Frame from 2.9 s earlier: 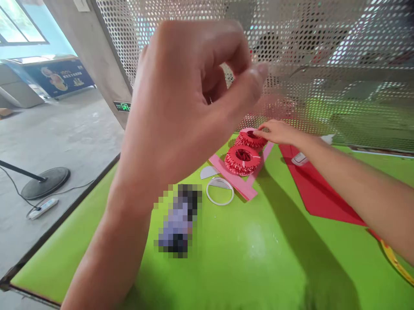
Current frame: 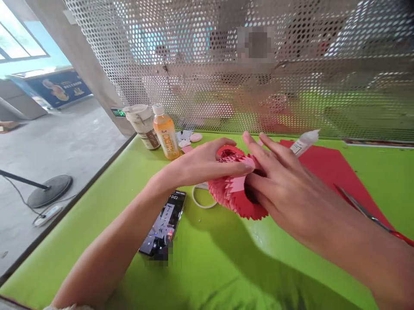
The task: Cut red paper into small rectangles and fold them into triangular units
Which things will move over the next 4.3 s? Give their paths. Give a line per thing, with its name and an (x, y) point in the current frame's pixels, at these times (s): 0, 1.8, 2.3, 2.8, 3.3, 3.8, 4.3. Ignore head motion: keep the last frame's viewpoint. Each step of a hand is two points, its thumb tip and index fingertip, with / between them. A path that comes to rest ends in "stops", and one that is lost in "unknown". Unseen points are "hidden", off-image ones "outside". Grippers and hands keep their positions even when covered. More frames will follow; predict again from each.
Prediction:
pink and red spiky paper ring: (242, 189) (248, 205) (249, 206) (251, 208) (245, 208) (248, 207) (248, 206)
red origami star: hidden hidden hidden (329, 205) (273, 220) (264, 212) (257, 200)
left hand: (251, 166)/(244, 147) (234, 180)/(251, 156) (237, 180)/(254, 155) (238, 181)/(258, 157) (239, 181)/(254, 158) (241, 179)/(253, 159) (245, 177)/(251, 161)

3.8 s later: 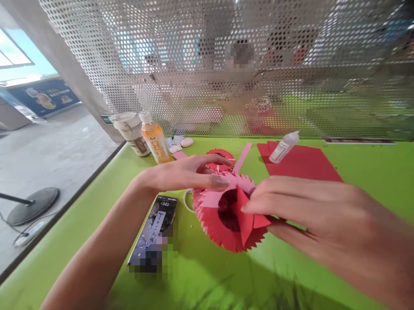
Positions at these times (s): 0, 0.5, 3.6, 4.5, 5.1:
pink and red spiky paper ring: (230, 212) (232, 211) (191, 155) stops
red origami star: (246, 215) (239, 204) hidden hidden hidden
small white glue bottle: (284, 147) (284, 147) (255, 153) stops
red and yellow scissors: (366, 231) (366, 231) (366, 231) (370, 231) (410, 247)
red paper sheet: (303, 165) (303, 165) (303, 165) (303, 165) (309, 177)
left hand: (224, 184)/(236, 164) (227, 182)/(235, 166) (169, 121)/(163, 107) (248, 162)/(285, 133) (324, 209)/(327, 210)
right hand: (259, 214)/(243, 229) (251, 196)/(245, 205) (248, 156)/(251, 154) (364, 229)/(362, 230) (364, 234)/(360, 231)

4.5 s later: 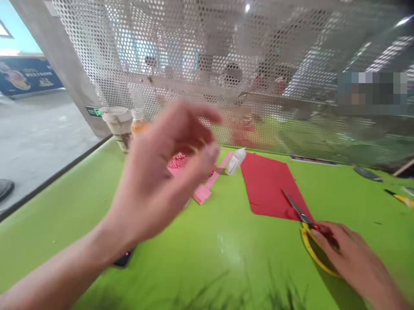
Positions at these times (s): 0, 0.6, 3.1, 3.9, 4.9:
red and yellow scissors: (310, 226) (330, 236) (337, 230) stops
red paper sheet: (270, 185) (278, 185) (242, 263) (233, 254) (226, 248)
left hand: (213, 152)/(235, 133) (283, 211)/(285, 212) (214, 269)/(222, 252) (208, 251)/(212, 240) (231, 309)/(240, 255)

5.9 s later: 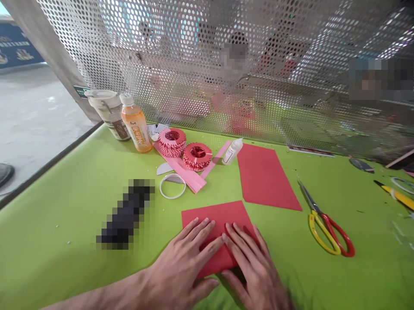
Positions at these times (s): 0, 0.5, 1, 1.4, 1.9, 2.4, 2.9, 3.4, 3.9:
right hand: (223, 265)/(224, 233) (223, 263)/(226, 233) (223, 264)/(226, 233) (223, 264)/(226, 232) (223, 263)/(225, 232) (224, 261)/(226, 234) (231, 251)/(223, 235) (230, 250)/(217, 234) (209, 300)/(203, 263)

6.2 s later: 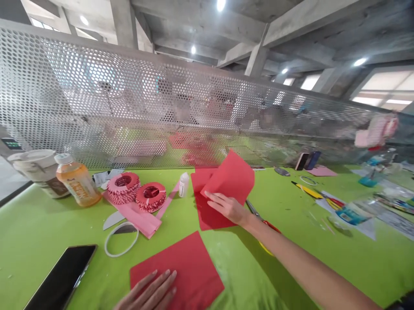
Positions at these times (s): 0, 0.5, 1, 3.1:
red paper sheet: (230, 183) (221, 163) (221, 176) (207, 198)
right hand: (215, 202)/(205, 209) (221, 171)/(224, 163) (224, 179)/(226, 175) (200, 200)/(199, 191)

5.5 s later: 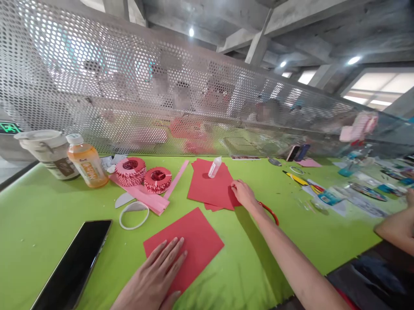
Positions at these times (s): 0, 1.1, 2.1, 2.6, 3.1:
right hand: (223, 184)/(225, 180) (197, 232)/(207, 223) (197, 272)/(199, 272) (196, 271)/(204, 257) (225, 230)/(233, 234)

